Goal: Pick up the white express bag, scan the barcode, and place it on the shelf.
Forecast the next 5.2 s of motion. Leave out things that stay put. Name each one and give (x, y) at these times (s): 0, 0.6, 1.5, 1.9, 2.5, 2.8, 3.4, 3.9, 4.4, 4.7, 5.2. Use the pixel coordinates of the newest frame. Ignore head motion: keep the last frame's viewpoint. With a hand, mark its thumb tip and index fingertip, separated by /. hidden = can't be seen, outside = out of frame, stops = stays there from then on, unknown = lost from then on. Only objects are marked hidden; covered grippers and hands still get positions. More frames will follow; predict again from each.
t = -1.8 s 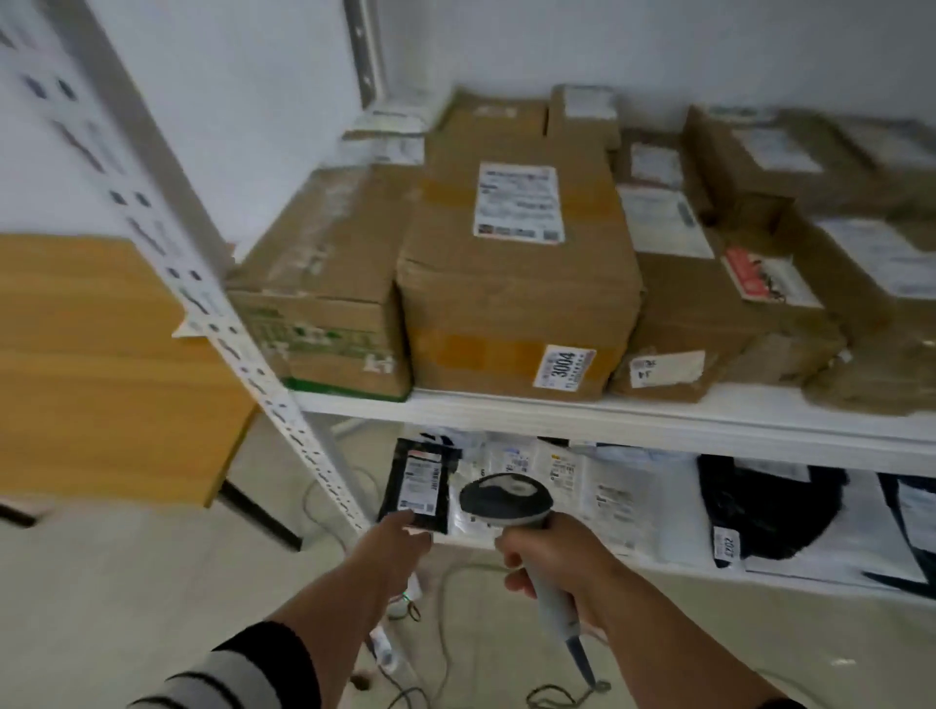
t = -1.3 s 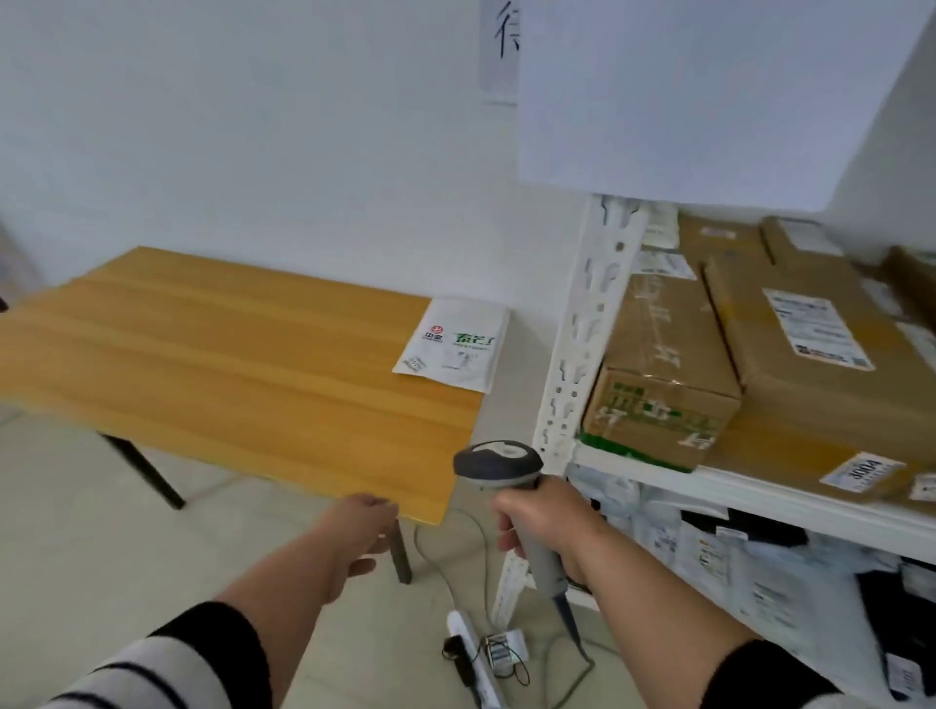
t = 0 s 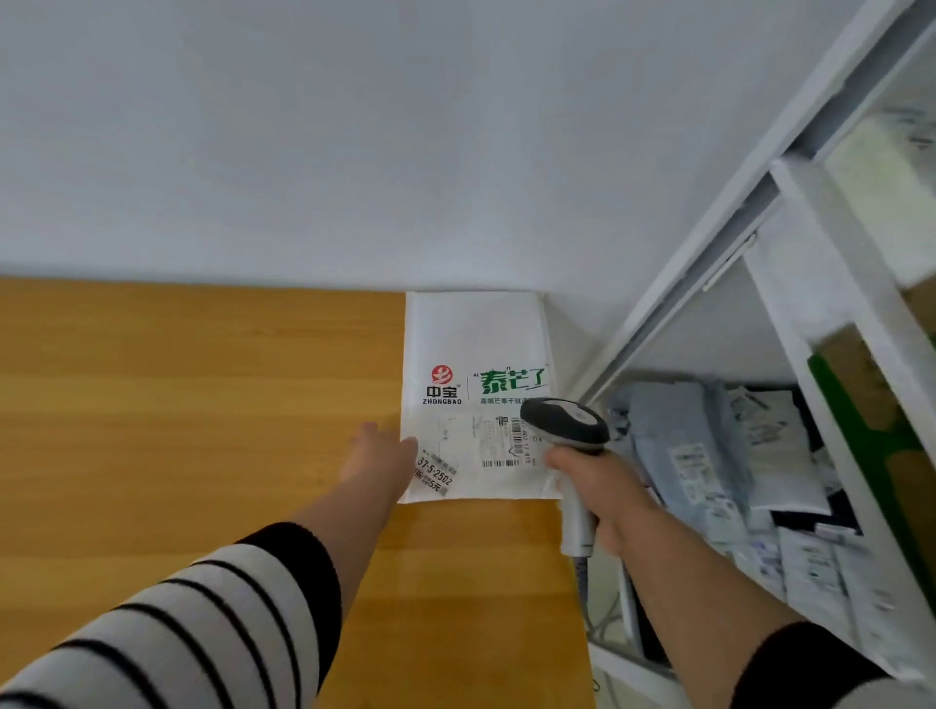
white express bag with green and red logo: (477, 395) (434, 454) (397, 615) (386, 616) (386, 627) (384, 621) (382, 610) outside outside hidden outside
gray handheld barcode scanner: (570, 453) (535, 486) (521, 539) (549, 592) (567, 632) (564, 622) (527, 596) (584, 646) outside outside hidden
left hand: (408, 441)/(378, 430) (390, 542)/(382, 545) (393, 627)/(365, 558) (359, 646)/(322, 583) (325, 662)/(291, 601) (307, 663)/(266, 607) (292, 628)/(238, 622) outside/(234, 701) outside outside outside
right hand: (539, 460)/(542, 453) (504, 497)/(508, 481) (487, 547)/(493, 544) (515, 600)/(512, 607) (529, 644)/(526, 651) (527, 633)/(525, 644) (494, 608)/(497, 604) (546, 681)/(531, 656) outside unknown

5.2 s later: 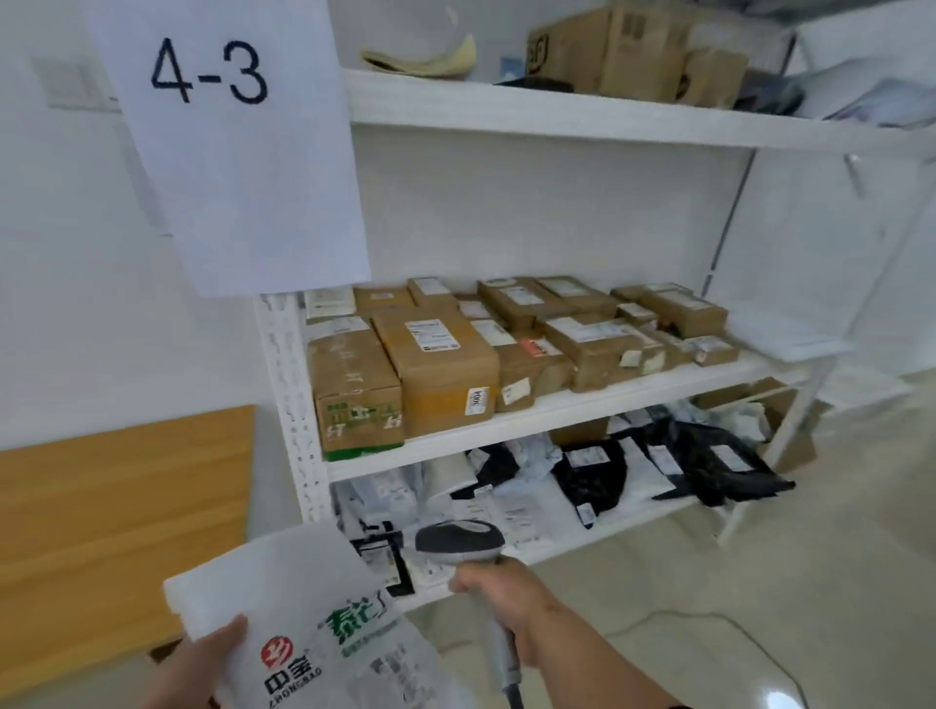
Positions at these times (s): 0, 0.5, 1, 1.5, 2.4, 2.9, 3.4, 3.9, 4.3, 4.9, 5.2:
white express bag with green and red logo: (307, 632) (626, 585) (695, 541) (670, 509) (603, 499) (568, 489) (577, 479) (586, 468) (586, 468) hidden hidden
gray handheld barcode scanner: (474, 576) (752, 606) (784, 540) (727, 497) (633, 487) (597, 472) (607, 475) (639, 456) (581, 446) (328, 534) (148, 532)
left hand: (235, 622)/(233, 607) (576, 528)/(579, 541) (654, 516)/(653, 516) (629, 507)/(634, 503) (573, 503)/(559, 489) (551, 499)/(542, 486) (559, 504)/(547, 493) (581, 474)/(558, 470) (505, 476)/(477, 477) (166, 645)/(131, 663) outside
right hand: (452, 583)/(452, 583) (736, 616)/(711, 615) (766, 545)/(758, 550) (710, 498)/(705, 505) (622, 487)/(622, 492) (587, 474)/(586, 477) (601, 480)/(603, 483) (634, 462)/(634, 466) (576, 458)/(578, 458) (302, 550)/(314, 557) (111, 548)/(133, 557)

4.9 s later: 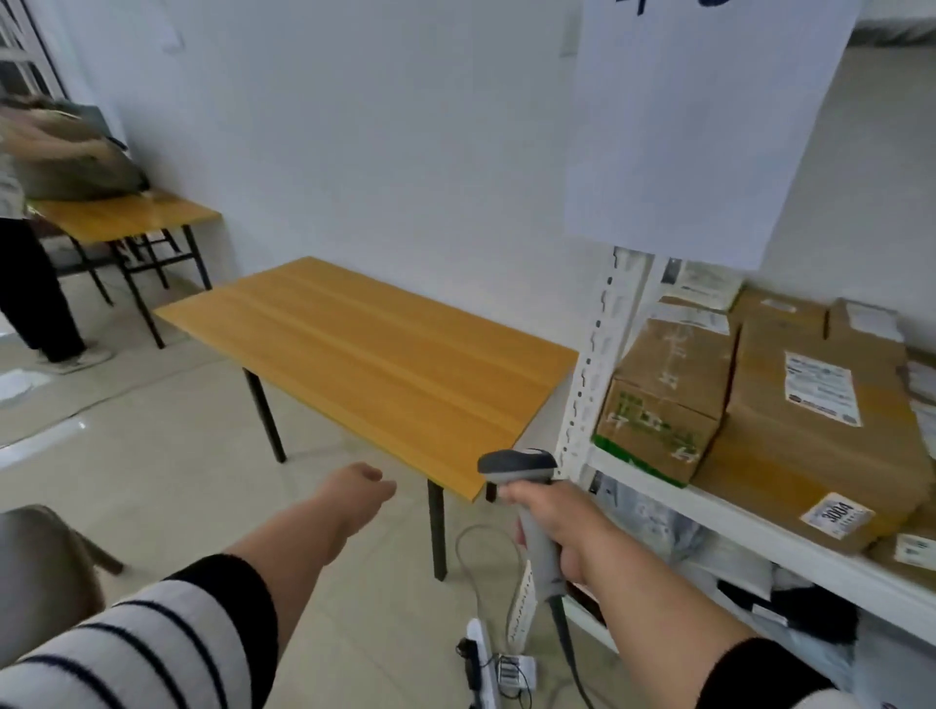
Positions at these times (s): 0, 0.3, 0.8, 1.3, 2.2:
gray handheld barcode scanner: (528, 501) (433, 397) (384, 340) (392, 322) (423, 355)
left hand: (391, 477)/(378, 470) (328, 392)/(319, 392) (293, 321)/(290, 327) (338, 301)/(336, 307) (376, 335)/(374, 341)
right hand: (500, 495)/(506, 509) (412, 392)/(418, 407) (369, 332)/(378, 344) (379, 315)/(387, 318) (414, 351)/(417, 355)

